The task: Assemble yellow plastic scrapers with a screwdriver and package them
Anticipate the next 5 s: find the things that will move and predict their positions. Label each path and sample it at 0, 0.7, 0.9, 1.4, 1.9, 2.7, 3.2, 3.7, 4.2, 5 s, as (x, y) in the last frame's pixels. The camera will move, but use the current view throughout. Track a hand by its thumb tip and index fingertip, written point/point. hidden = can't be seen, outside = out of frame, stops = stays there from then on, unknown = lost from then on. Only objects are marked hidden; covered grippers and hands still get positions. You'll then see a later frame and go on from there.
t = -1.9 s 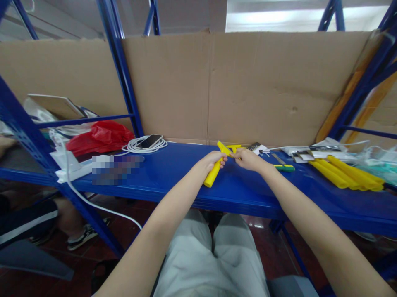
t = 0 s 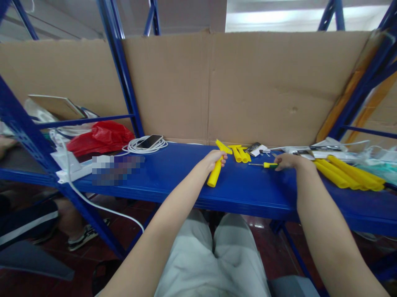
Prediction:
green and yellow screwdriver: (270, 165) (253, 150) (252, 150) (254, 142) (252, 142) (249, 144) (245, 143) stops
right hand: (278, 169)/(276, 167) (254, 146)/(257, 146) (253, 143)/(259, 144) (260, 134)/(264, 135) (259, 134)/(263, 136) (254, 137)/(257, 137) (255, 134)/(254, 138) (257, 132)/(254, 137) (256, 134)/(258, 140) (254, 135)/(256, 140)

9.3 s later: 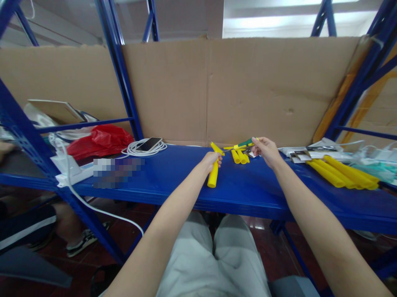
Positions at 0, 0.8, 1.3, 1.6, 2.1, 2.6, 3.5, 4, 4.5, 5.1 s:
yellow plastic scraper: (215, 167) (215, 167) (216, 166) (215, 167) (215, 166) (215, 166) (216, 166) (214, 166) (219, 164) (224, 163)
green and yellow screwdriver: (241, 146) (242, 148) (242, 148) (242, 149) (241, 151) (241, 151) (237, 162) (240, 166) stops
left hand: (221, 156)/(222, 154) (221, 156)/(222, 154) (222, 156)/(224, 154) (222, 156)/(223, 155) (222, 157)/(222, 155) (223, 158)/(222, 156) (222, 156)/(222, 155) (223, 159)/(223, 149) (225, 165)/(232, 157) (230, 162)/(238, 155)
right hand: (251, 137)/(254, 142) (249, 136)/(255, 145) (249, 137)/(257, 147) (249, 138)/(254, 147) (243, 148)/(246, 150) (244, 148)/(247, 150) (241, 166)/(242, 162) (255, 156)/(252, 156) (266, 158)/(262, 155) (260, 158)/(258, 155)

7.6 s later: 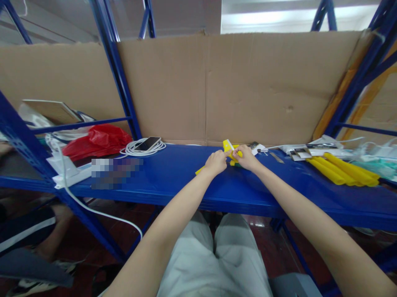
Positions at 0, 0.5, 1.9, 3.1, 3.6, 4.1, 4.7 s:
left hand: (224, 159)/(230, 150) (226, 158)/(232, 150) (228, 152)/(224, 139) (231, 156)/(228, 144) (232, 157)/(231, 146) stops
right hand: (232, 153)/(232, 155) (233, 151)/(236, 147) unknown

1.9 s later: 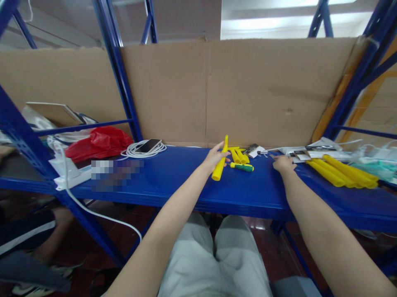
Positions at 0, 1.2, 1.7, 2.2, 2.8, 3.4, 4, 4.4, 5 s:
left hand: (229, 154)/(224, 141) (231, 158)/(228, 146) (232, 159)/(231, 148) (233, 159)/(231, 148) (232, 159)/(231, 148) (232, 159)/(230, 148) (232, 159)/(231, 148) (232, 159)/(232, 148) (234, 159)/(234, 148)

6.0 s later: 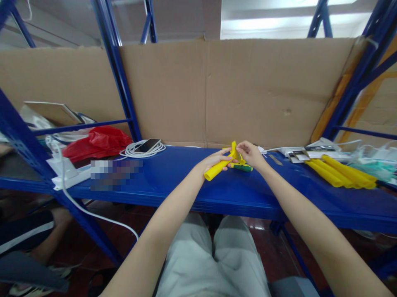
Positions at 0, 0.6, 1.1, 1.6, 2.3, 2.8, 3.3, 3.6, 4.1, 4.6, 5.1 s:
green and yellow screwdriver: (237, 167) (237, 167) (237, 167) (237, 167) (241, 151) (245, 143) (246, 142) (246, 142) (247, 141) (246, 142) (244, 146)
left hand: (232, 159)/(234, 148) (231, 159)/(233, 149) (232, 160)/(234, 149) (228, 155)/(227, 145) (222, 153)/(219, 145) (222, 153)/(220, 145) (223, 155)/(224, 146) (223, 155)/(225, 146) (223, 154)/(225, 145) (223, 154)/(225, 146) (222, 157)/(221, 149)
right hand: (235, 148)/(237, 150) (235, 149)/(237, 150) (234, 148)/(239, 146) (235, 163)/(239, 163) (240, 151)/(243, 152) (250, 137)/(252, 140) (251, 136)/(253, 139) (251, 136)/(254, 139) (252, 135)/(255, 138) (251, 136)/(254, 139) (249, 137)/(252, 147)

